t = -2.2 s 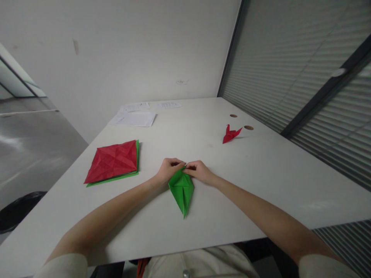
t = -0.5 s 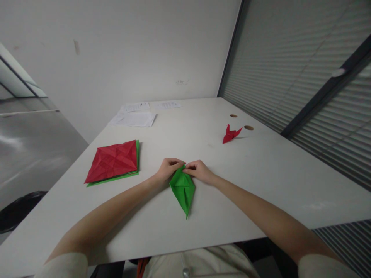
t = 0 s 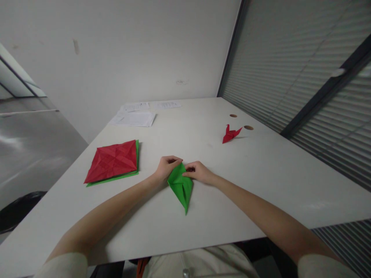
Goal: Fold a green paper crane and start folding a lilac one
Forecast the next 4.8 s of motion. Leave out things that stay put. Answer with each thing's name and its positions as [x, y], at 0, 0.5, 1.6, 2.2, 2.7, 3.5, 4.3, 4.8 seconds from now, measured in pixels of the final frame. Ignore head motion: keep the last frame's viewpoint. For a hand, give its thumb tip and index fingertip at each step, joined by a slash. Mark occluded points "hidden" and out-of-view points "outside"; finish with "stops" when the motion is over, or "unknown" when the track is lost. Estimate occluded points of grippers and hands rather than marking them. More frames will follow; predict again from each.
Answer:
green origami paper: [181, 184] [184, 174] [179, 183] [179, 174] [181, 172] [193, 174] [187, 159] [187, 160]
left hand: [184, 160]/[182, 162] [180, 156]/[182, 161] [179, 172]/[185, 171] [172, 168]/[178, 167] [174, 169]/[178, 167] [182, 158]/[182, 155] [178, 154]/[185, 156] [177, 155]/[183, 157]
right hand: [181, 176]/[183, 176] [184, 169]/[185, 167] [191, 169]/[191, 168] [194, 167]/[193, 168] [198, 163]/[196, 166] [200, 155]/[198, 158] [200, 148]/[196, 144] [189, 158]/[190, 152]

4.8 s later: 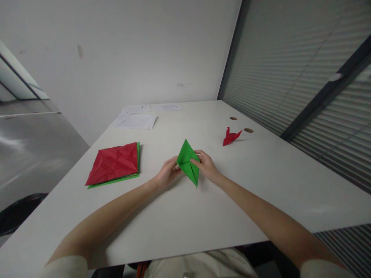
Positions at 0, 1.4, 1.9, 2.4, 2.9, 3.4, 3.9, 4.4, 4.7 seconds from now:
green origami paper: [189, 162] [192, 162] [191, 163] [191, 165] [190, 163] [187, 167] [187, 175] [190, 181] [191, 185]
left hand: [179, 157]/[185, 159] [190, 168]/[188, 158] [189, 169]/[187, 158] [190, 168]/[185, 165] [183, 162]/[180, 164] [185, 164]/[185, 157] [187, 165]/[189, 167] [189, 166]/[190, 175] [191, 169]/[190, 178]
right hand: [191, 160]/[191, 154] [188, 160]/[188, 161] [187, 163]/[190, 165] [189, 161]/[191, 167] [194, 155]/[194, 151] [189, 163]/[190, 156] [190, 160]/[192, 163] stops

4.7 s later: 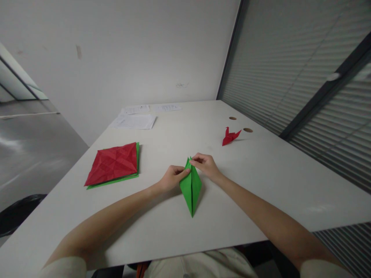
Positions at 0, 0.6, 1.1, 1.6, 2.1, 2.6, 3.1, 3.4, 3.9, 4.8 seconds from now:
green origami paper: [191, 185] [190, 189] [190, 189] [187, 192] [187, 195] [187, 196] [186, 195] [186, 196] [187, 184] [191, 187]
left hand: [191, 170]/[190, 179] [191, 167]/[190, 175] [191, 166]/[194, 169] [191, 166]/[194, 172] [191, 166]/[194, 174] [190, 167]/[193, 175] [189, 166]/[195, 175] [189, 167]/[196, 175] [184, 160]/[188, 164] [187, 161]/[191, 162]

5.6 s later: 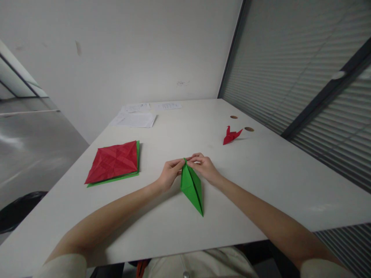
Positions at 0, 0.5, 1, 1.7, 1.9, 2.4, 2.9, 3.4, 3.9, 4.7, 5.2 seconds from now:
left hand: [187, 161]/[191, 160] [187, 161]/[190, 161] [187, 161]/[190, 160] [186, 162]/[185, 163] [187, 164]/[186, 164] [187, 165]/[186, 164] [186, 163]/[185, 163] [187, 165]/[186, 165] [187, 164]/[185, 165] [188, 163]/[187, 165] [189, 164]/[188, 167]

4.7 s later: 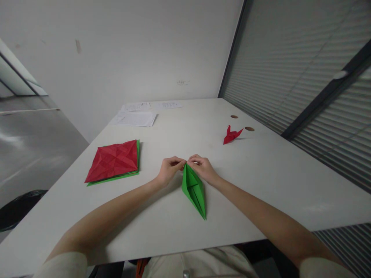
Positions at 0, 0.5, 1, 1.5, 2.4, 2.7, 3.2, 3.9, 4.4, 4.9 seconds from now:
green origami paper: [193, 188] [193, 186] [190, 189] [189, 190] [186, 191] [186, 191] [185, 192] [184, 188] [194, 182] [196, 182]
left hand: [188, 162]/[187, 165] [189, 164]/[187, 167] [190, 166]/[189, 168] [191, 166]/[189, 169] [191, 165]/[192, 170] [191, 166]/[193, 171] [193, 168]/[194, 173] [191, 165]/[191, 163] [198, 199]/[202, 175] [197, 197]/[202, 182]
right hand: [187, 163]/[187, 166] [188, 161]/[188, 163] [187, 161]/[188, 163] [188, 161]/[187, 163] [189, 160]/[189, 164] [187, 161]/[189, 164] [188, 162]/[189, 165] [189, 159]/[190, 162] [193, 158]/[195, 160] [195, 160]/[196, 161]

